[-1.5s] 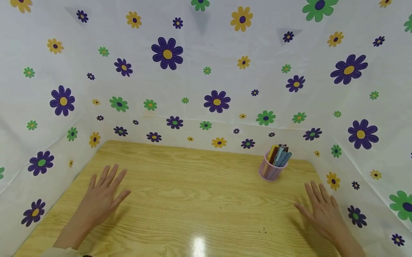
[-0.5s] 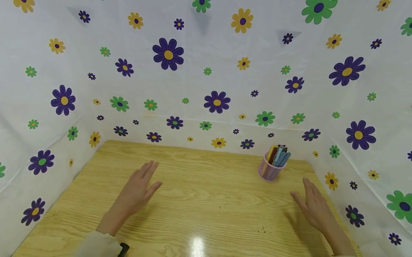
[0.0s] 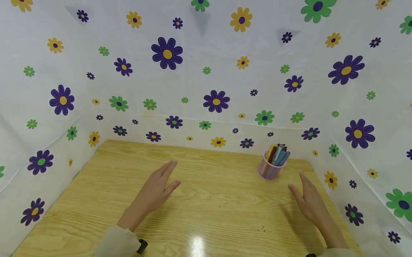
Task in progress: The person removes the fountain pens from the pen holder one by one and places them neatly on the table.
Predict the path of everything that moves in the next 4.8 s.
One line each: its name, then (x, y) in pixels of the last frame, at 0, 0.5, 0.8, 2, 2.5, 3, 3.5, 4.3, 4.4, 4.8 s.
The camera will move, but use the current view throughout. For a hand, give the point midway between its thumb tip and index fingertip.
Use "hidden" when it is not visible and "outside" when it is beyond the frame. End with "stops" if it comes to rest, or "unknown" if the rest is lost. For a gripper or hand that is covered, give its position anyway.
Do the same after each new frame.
pink pen holder: (270, 168) (270, 168) (270, 168) (269, 168) (267, 168) (260, 169) (252, 172) (243, 180) (242, 180) (237, 181)
blue fountain pen: (283, 160) (283, 160) (283, 160) (284, 159) (282, 158) (272, 158) (263, 160) (252, 168) (252, 167) (247, 168)
left hand: (180, 170) (197, 166) (207, 165) (229, 166) (233, 166) (235, 167) (240, 164) (237, 164) (236, 164) (231, 165)
right hand: (294, 177) (295, 175) (294, 171) (284, 158) (281, 157) (272, 157) (263, 159) (253, 165) (252, 165) (247, 166)

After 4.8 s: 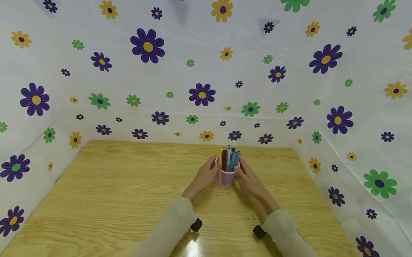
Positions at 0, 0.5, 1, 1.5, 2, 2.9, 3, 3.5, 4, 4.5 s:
pink pen holder: (226, 174) (218, 176) (207, 178) (196, 182) (187, 185) (172, 189) stops
blue fountain pen: (235, 161) (228, 161) (217, 163) (207, 167) (197, 168) (182, 171) stops
blue fountain pen: hidden hidden (213, 165) (202, 169) (192, 171) (177, 174) stops
left hand: (220, 158) (212, 158) (202, 160) (191, 163) (182, 166) (166, 169) stops
right hand: (236, 159) (228, 160) (216, 162) (206, 165) (197, 167) (183, 169) (182, 169) (181, 170) (181, 170) (183, 167)

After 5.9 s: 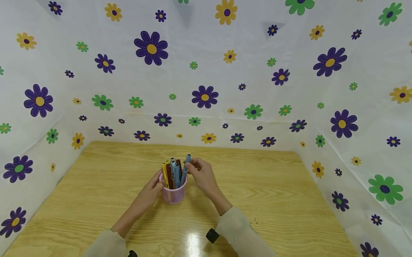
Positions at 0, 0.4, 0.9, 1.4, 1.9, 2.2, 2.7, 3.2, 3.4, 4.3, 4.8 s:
blue fountain pen: (185, 171) (186, 168) (189, 165) (193, 163) (202, 156) (211, 155) (216, 159) (215, 163) (215, 165) (208, 173) (205, 178)
right hand: (188, 163) (192, 158) (195, 156) (200, 153) (209, 148) (217, 147) (222, 150) (221, 154) (220, 155) (213, 164) (210, 168)

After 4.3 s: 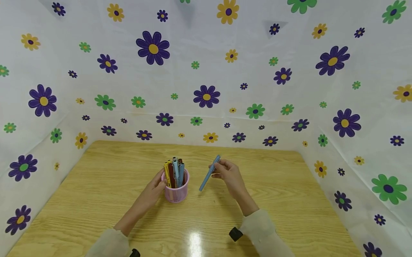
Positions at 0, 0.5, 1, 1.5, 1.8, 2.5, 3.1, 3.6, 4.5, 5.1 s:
blue fountain pen: (210, 173) (206, 177) (204, 183) (203, 187) (203, 191) (200, 195) (199, 199) (199, 203) stops
right hand: (214, 163) (212, 167) (209, 170) (206, 173) (206, 176) (203, 180) (203, 181) (204, 181) (196, 168) (185, 167)

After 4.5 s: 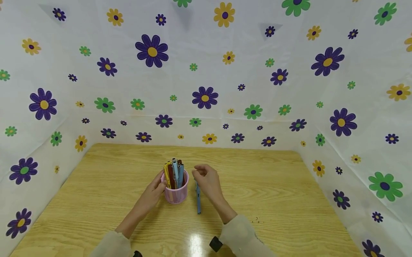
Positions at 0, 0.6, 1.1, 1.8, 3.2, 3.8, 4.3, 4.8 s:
blue fountain pen: (181, 176) (181, 176) (180, 177) (183, 176) (188, 174) (191, 172) (195, 170) (202, 167)
right hand: (195, 168) (184, 168) (182, 169) (185, 170) (193, 165) (199, 162) (205, 159) (212, 157)

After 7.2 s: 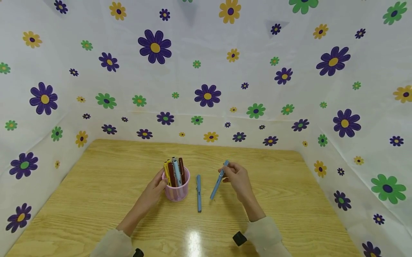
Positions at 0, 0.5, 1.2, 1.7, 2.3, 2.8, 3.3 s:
blue fountain pen: (220, 179) (216, 185) (213, 189) (210, 191) (208, 191) stops
right hand: (224, 165) (220, 170) (216, 174) (213, 175) (211, 176) stops

